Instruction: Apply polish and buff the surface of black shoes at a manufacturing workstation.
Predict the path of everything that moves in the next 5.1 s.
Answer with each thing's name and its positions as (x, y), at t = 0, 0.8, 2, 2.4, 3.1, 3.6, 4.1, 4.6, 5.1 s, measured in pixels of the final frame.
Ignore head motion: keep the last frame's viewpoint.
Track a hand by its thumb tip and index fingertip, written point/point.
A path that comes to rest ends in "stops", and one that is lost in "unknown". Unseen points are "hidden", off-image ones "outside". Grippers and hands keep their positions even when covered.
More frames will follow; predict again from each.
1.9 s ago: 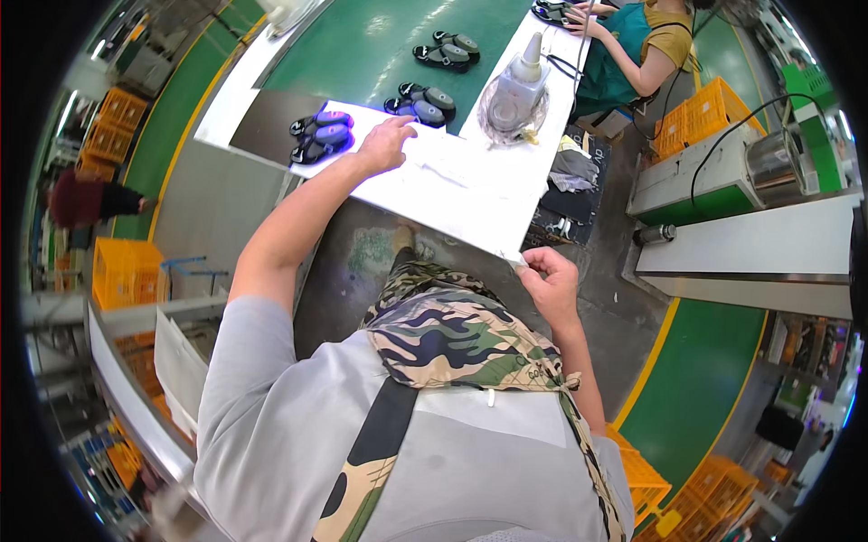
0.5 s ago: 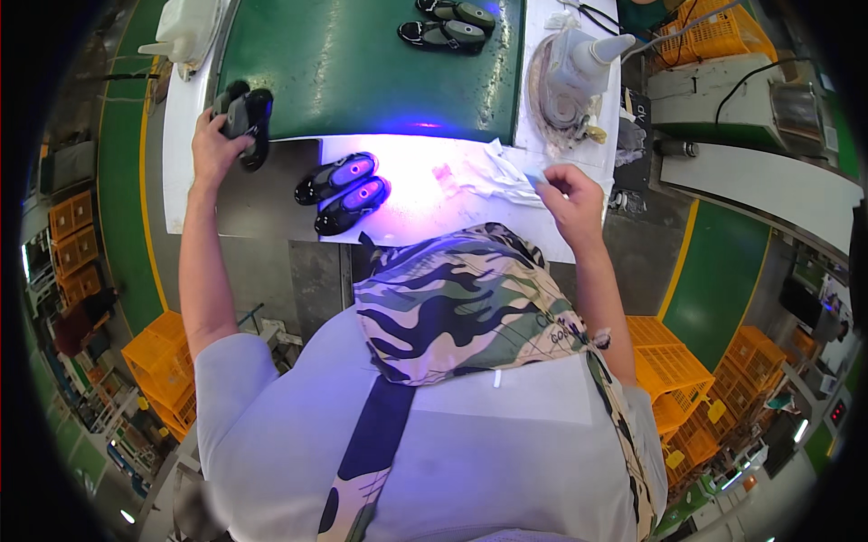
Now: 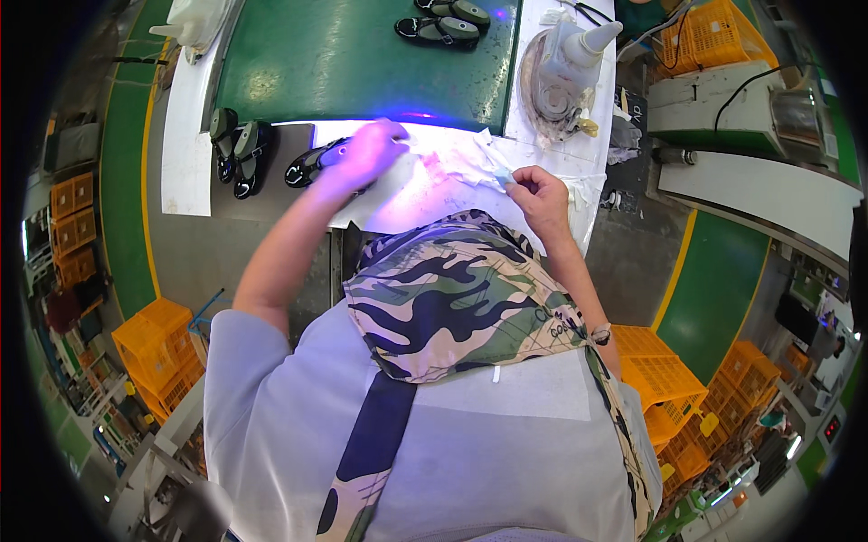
small white cloth piece: hidden (441, 168) (532, 225) (521, 192) (521, 211) (521, 206) (522, 203) (528, 190) (521, 189)
small pale blue pad: (505, 178) (478, 181) (539, 241) (562, 200) (531, 185) (532, 174) (531, 176) hidden hidden
left hand: (405, 148)/(401, 137) (435, 153)/(429, 150) (522, 200)/(529, 197) (519, 166)/(520, 167) (529, 161)/(527, 174) (525, 197)/(526, 172) (516, 188)/(521, 172) (522, 199)/(516, 184) (517, 195)/(513, 185)
right hand: (509, 186)/(512, 181) (486, 182)/(485, 172) (551, 275)/(555, 278) (582, 209)/(584, 190) (548, 192)/(543, 180) (544, 180)/(544, 174) (542, 183)/(543, 176) (536, 184)/(530, 183) (530, 189)/(524, 190)

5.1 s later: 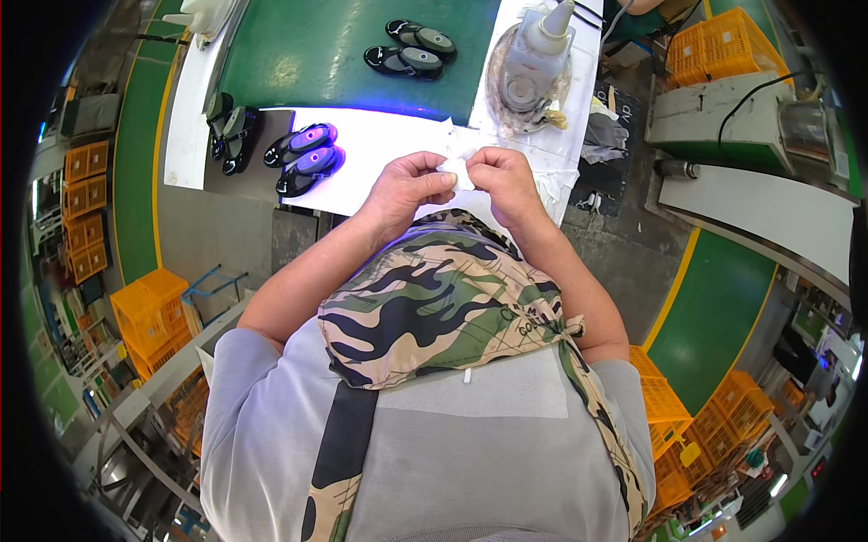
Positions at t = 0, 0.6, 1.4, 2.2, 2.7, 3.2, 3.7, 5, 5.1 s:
small white cloth piece: (457, 172) (453, 168) (468, 195) (515, 136) (558, 109) (555, 106) (552, 102) (529, 128) (528, 128)
metal clip with yellowish handle: (555, 119) (555, 119) (555, 119) (551, 118) (568, 117) (570, 115) (592, 121) (554, 140) (554, 141)
left hand: (450, 177)/(451, 169) (453, 181)/(451, 162) (462, 201)/(459, 187) (504, 144)/(503, 135) (536, 121)/(538, 114) (544, 116)/(541, 113) (543, 107)/(539, 102) (529, 121)/(518, 126) (528, 124)/(518, 127)
right hand: (467, 172)/(461, 173) (464, 175)/(466, 171) (479, 199)/(482, 197) (550, 115)/(551, 126) (565, 123)/(572, 125) (569, 128)/(576, 129) (592, 128)/(596, 126) (568, 129)/(565, 128) (567, 130)/(565, 131)

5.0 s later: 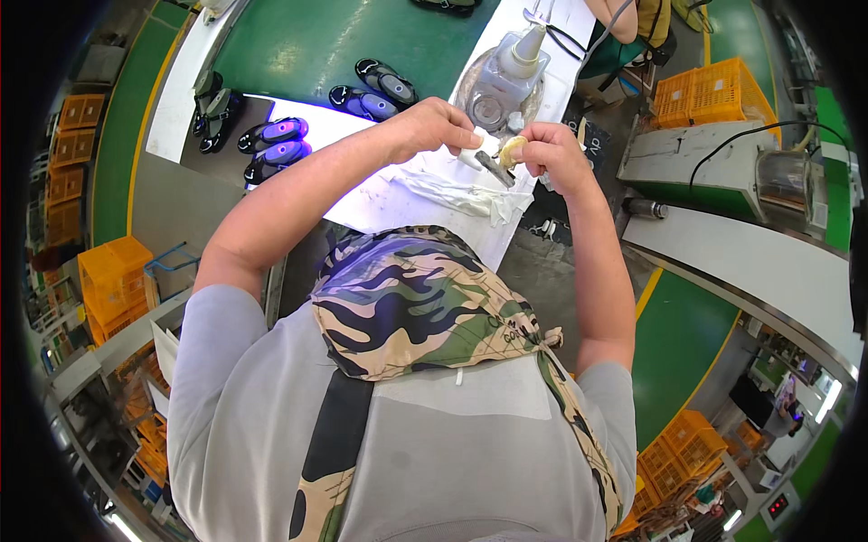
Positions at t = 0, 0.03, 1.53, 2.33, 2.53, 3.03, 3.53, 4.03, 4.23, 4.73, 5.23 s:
small white cloth piece: (480, 146) (479, 147) (440, 145) (436, 152) (433, 144) stops
metal clip with yellowish handle: (503, 160) (502, 161) (448, 152) (455, 154) (457, 150) (448, 147) stops
left hand: (481, 140)/(471, 143) (479, 142)/(470, 145) (445, 142)/(434, 142) (449, 138)/(450, 141) (430, 126)/(445, 118) (419, 141)/(424, 125) (425, 141)/(430, 130) (424, 146)/(429, 134) (423, 147)/(427, 131) (422, 150)/(430, 131) (427, 147)/(431, 145)
right hand: (518, 151)/(517, 150) (516, 152)/(516, 153) (468, 146)/(470, 144) (474, 148)/(473, 141) (480, 151)/(478, 138) (472, 156)/(480, 134) (476, 156)/(481, 141) (468, 162)/(477, 148) (469, 163)/(477, 150) (468, 165)/(476, 149) (472, 157)/(476, 149)

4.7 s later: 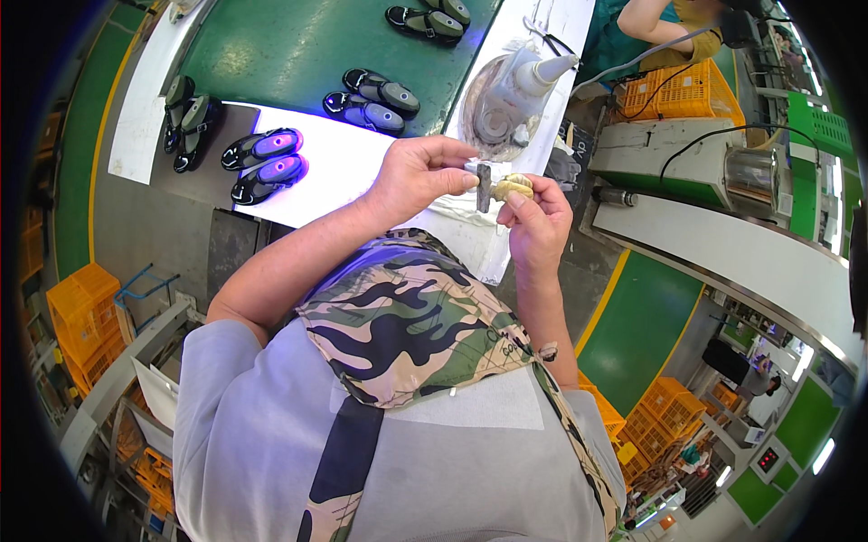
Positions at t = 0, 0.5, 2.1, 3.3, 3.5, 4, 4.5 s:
small white cloth piece: (472, 171) (470, 165) (464, 164) (513, 135) (504, 128) (497, 125) (494, 131)
metal clip with yellowish handle: (499, 188) (496, 181) (491, 174) (520, 144) (509, 136) (501, 129) (498, 135)
glossy black shoe: (362, 114) (362, 114) (362, 114) (382, 53) (345, 62) (336, 70) (335, 59)
left hand: (469, 179)/(472, 157) (467, 173)/(467, 169) (451, 156)/(459, 158) (360, 57)/(378, 47) (323, 74)/(336, 75) (339, 91)/(327, 62) (334, 66)/(337, 67)
right hand: (515, 195)/(518, 178) (513, 185)/(513, 175) (505, 171)/(504, 164) (519, 148)/(522, 151) (511, 139)/(513, 138) (502, 137)/(504, 132) (505, 138)/(506, 135)

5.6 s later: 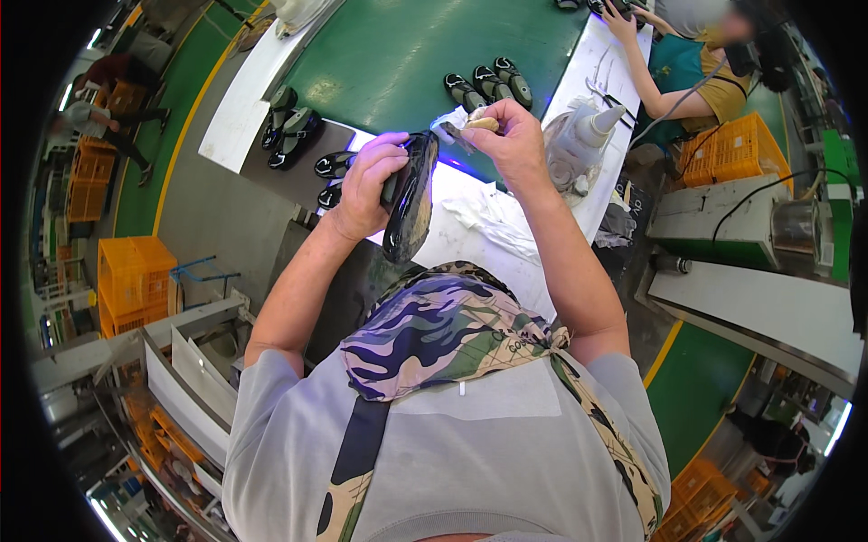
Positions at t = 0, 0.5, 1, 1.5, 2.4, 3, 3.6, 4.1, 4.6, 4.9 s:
small white cloth piece: (446, 126) (434, 160) (432, 177) (373, 190) (307, 293) (310, 309) (338, 253) (433, 191) (525, 182) (502, 101)
metal clip with yellowish handle: (471, 130) (459, 164) (457, 178) (396, 180) (317, 278) (314, 292) (351, 239) (453, 190) (539, 194) (520, 109)
glossy black shoe: (410, 195) (410, 205) (406, 208) (377, 248) (298, 301) (289, 328) (220, 481) hidden hidden hidden
glossy black shoe: (465, 93) (465, 93) (465, 93) (465, 93) (465, 93) (465, 93) (465, 93) (465, 93) (439, 132) (401, 94)
left hand: (418, 183)/(405, 156) (411, 196)/(403, 169) (406, 221)/(402, 188) (382, 283)/(381, 249) (292, 307)/(299, 292) (268, 335)/(280, 315) (201, 480)/(204, 475) (343, 173)/(346, 176) (445, 121)/(451, 125) (411, 110)/(415, 81)
right hand: (467, 132)/(479, 123) (453, 170)/(465, 154) (455, 182)/(468, 167) (397, 188)/(405, 174) (325, 285)/(319, 268) (324, 291)/(317, 279) (360, 244)/(360, 228) (454, 198)/(469, 190) (529, 195)/(544, 200) (514, 116)/(529, 117)

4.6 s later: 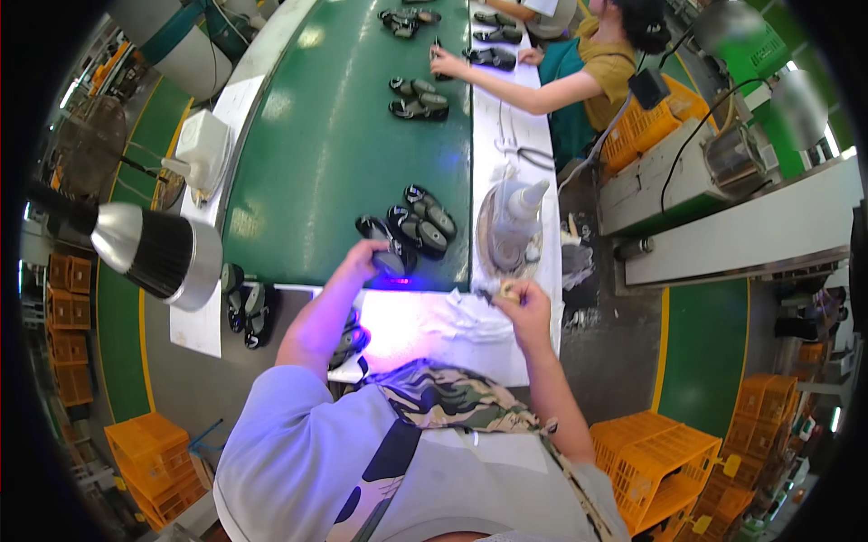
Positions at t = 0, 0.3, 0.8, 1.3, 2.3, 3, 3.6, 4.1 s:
small white cloth piece: (486, 287) (438, 230) (359, 278) (381, 339) (337, 387) (351, 413) (331, 390) (357, 354)
metal clip with yellowish handle: (502, 293) (457, 232) (381, 274) (402, 330) (348, 373) (359, 397) (338, 376) (372, 338)
glossy black shoe: (384, 247) (336, 254) (363, 375) (382, 377) (348, 437) (326, 429) (279, 515) outside
left hand: (387, 241)/(393, 240) (361, 271)/(350, 237) (358, 341)/(342, 334) (365, 359)/(356, 342) (352, 431)/(350, 389) (308, 416)/(319, 398) (264, 507)/(252, 483) unknown
right hand: (494, 298)/(509, 295) (455, 241)/(468, 235) (378, 280)/(389, 266) (400, 336)/(401, 318) (354, 381)/(354, 363) (366, 402)/(362, 390) (346, 385)/(342, 372) (375, 349)/(375, 333)

